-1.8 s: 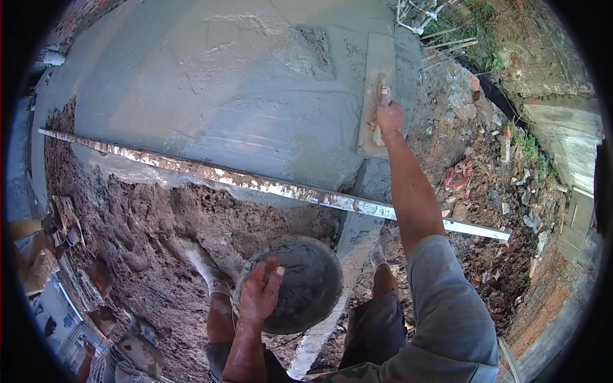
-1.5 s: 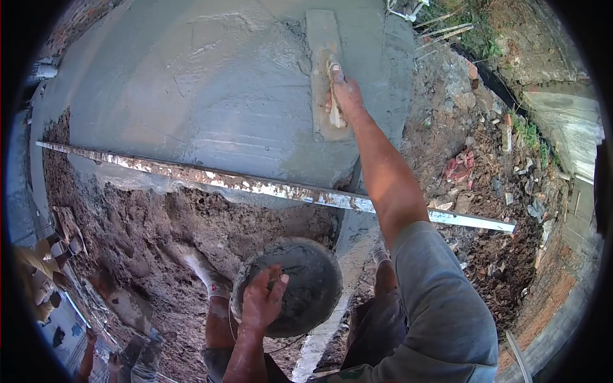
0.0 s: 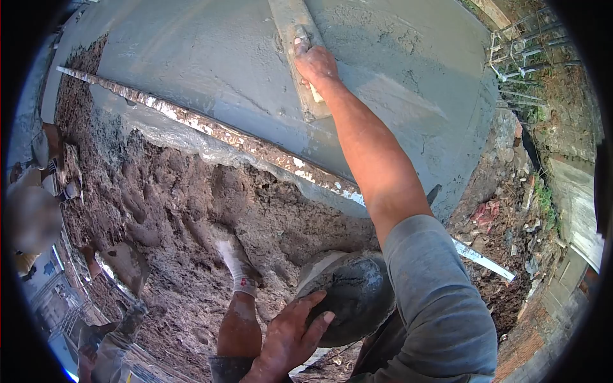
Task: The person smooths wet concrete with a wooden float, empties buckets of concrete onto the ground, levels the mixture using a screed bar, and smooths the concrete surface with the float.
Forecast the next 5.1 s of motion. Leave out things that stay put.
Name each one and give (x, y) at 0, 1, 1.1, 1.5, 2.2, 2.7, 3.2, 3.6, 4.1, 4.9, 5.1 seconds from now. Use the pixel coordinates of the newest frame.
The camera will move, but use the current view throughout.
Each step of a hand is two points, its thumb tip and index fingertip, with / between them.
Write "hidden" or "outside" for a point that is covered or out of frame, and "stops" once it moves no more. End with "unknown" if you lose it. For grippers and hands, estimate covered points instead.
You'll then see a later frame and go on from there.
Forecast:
wooden float: (301, 56) (403, 77) (386, 80) (376, 48) (457, 120) (477, 93) (434, 59) (343, 52) (269, 79) (431, 75) (462, 111)
left hand: (331, 317)/(319, 295) (337, 319)/(325, 299) (341, 319)/(330, 299) (351, 314)/(340, 297) (381, 310)/(371, 296) (361, 308)/(349, 294) (358, 304)/(344, 289) (352, 316)/(340, 296) (339, 324)/(327, 302) (342, 330)/(332, 307) (344, 333)/(333, 309)
right hand: (301, 42)/(309, 57) (422, 69)/(408, 85) (400, 70)/(391, 90) (368, 39)/(372, 52) (463, 114)/(455, 123) (487, 102)/(496, 106) (442, 52)/(456, 53) (353, 42)/(365, 38) (279, 82)/(280, 67) (431, 75)/(445, 77) (464, 112)/(473, 120)

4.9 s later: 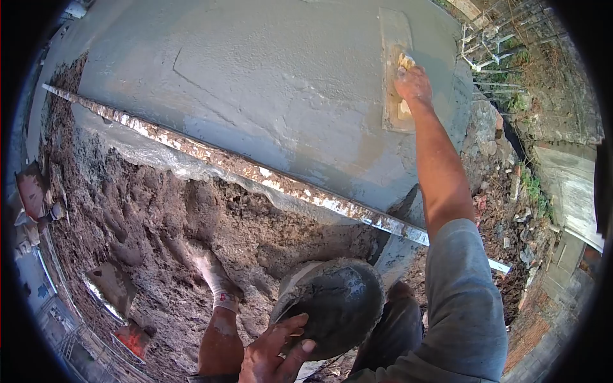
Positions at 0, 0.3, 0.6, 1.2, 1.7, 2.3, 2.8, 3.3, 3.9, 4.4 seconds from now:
wooden float: (398, 71) (436, 105) (347, 85) (450, 113) (459, 131) (403, 89) (429, 87) (359, 116) (327, 108) (383, 168)
left hand: (313, 343)/(302, 319) (315, 347)/(304, 321) (347, 337)/(335, 319) (365, 317)/(354, 302) (368, 314)/(357, 301) (364, 316)/(352, 302) (352, 309)/(341, 299) (347, 318)/(336, 303) (348, 332)/(337, 313) (350, 293)/(338, 278)
right hand: (399, 70)/(414, 71) (437, 105)/(448, 113) (354, 104)/(366, 97) (447, 114)/(458, 118) (465, 134)/(469, 143) (417, 104)/(426, 100) (436, 81)/(445, 79) (393, 133)/(401, 119) (352, 110)/(364, 92) (419, 193)/(423, 177)

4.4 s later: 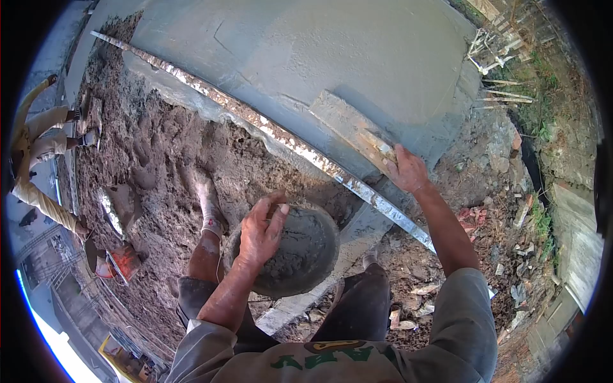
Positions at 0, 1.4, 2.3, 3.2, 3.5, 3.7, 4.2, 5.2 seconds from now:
wooden float: (356, 132) (423, 228) (312, 308) (326, 281) stops
white cement-stained bucket: (289, 249) (289, 249) (289, 249) (289, 249) (268, 259) (252, 272) (251, 300) (282, 215)
left hand: (285, 208)/(281, 195) (283, 328)/(269, 321) (254, 355)/(253, 345) (241, 327)/(245, 319) (260, 320)/(266, 312) (273, 316)/(287, 308) (229, 324)/(225, 311) (178, 316)/(182, 295)
right hand: (388, 162)/(397, 151) (444, 256)/(453, 238) (349, 327)/(344, 309) (255, 302)/(256, 285) (214, 298)/(223, 297) (209, 314)/(222, 318) outside (323, 203)/(312, 197)

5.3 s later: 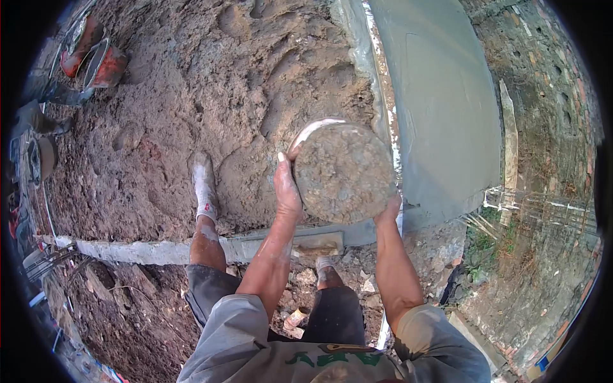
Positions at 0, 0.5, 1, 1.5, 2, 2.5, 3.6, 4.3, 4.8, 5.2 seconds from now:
white cement-stained bucket: (343, 170) (346, 182) (436, 144) (380, 129) (340, 127) (349, 120) (478, 318) (453, 301) (408, 343) (369, 347)
left hand: (279, 154)/(302, 152) (299, 168)/(315, 158) (416, 184)/(426, 139) (331, 122)/(357, 111) (236, 121)/(279, 103) (240, 129)/(288, 102) (242, 259)/(277, 232) outside/(301, 361) (149, 337)/(155, 329) (134, 351)/(138, 346)
right hand: (395, 186)/(384, 182) (393, 201)/(384, 193) (461, 189)/(449, 174) (405, 140)/(392, 132) (390, 144)/(379, 139) (389, 140)/(380, 136) (551, 321)/(525, 334) (519, 312)/(507, 305) (512, 360)/(500, 350) outside/(497, 379)

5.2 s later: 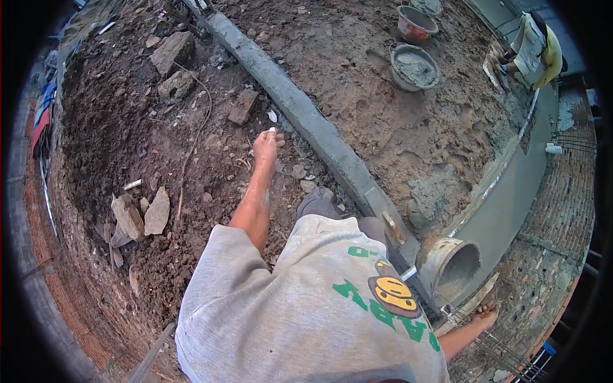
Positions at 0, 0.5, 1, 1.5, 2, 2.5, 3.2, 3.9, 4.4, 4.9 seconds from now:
white cement-stained bucket: (450, 271) (438, 232) (434, 216) (419, 131) (387, 72) (343, 25) outside outside stops
left hand: (270, 131)/(275, 135) (265, 162)/(269, 166) (263, 124)/(267, 128) (212, 52)/(216, 57) (198, 48)/(200, 53) (212, 6)/(215, 11) outside outside outside outside
right hand: (499, 305)/(493, 302) (470, 250)/(462, 251) (477, 220)/(468, 222) (493, 149)/(482, 150) (445, 65)/(436, 69) (369, 7)/(365, 12) outside (275, 4)/(273, 10) outside/(280, 1) outside

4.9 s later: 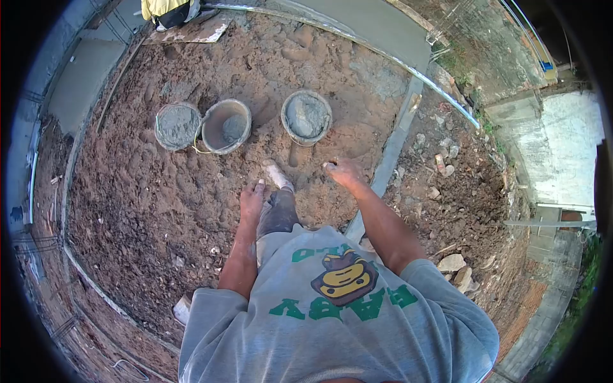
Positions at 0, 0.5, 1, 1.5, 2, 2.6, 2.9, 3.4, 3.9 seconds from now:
wide grey cement-stained bucket: (306, 117) (306, 117) (306, 117) (306, 116) (334, 101) (369, 73) (382, 72) (379, 67) (381, 58)
left hand: (262, 180)/(264, 181) (235, 117)/(236, 122) (263, 141)/(265, 146) (263, 137)/(266, 142) (292, 94)/(306, 95) (343, 63)/(350, 67) (361, 40)/(360, 55) (369, 28)/(363, 31) (373, 14)/(369, 17)
right hand: (326, 160)/(332, 160) (297, 139)/(303, 138) (302, 154)/(306, 150) (302, 115)/(310, 119) (364, 31)/(370, 38) (389, 44)/(392, 50) (405, 55)/(404, 60) (399, 63)/(396, 70) (398, 62)/(392, 67)

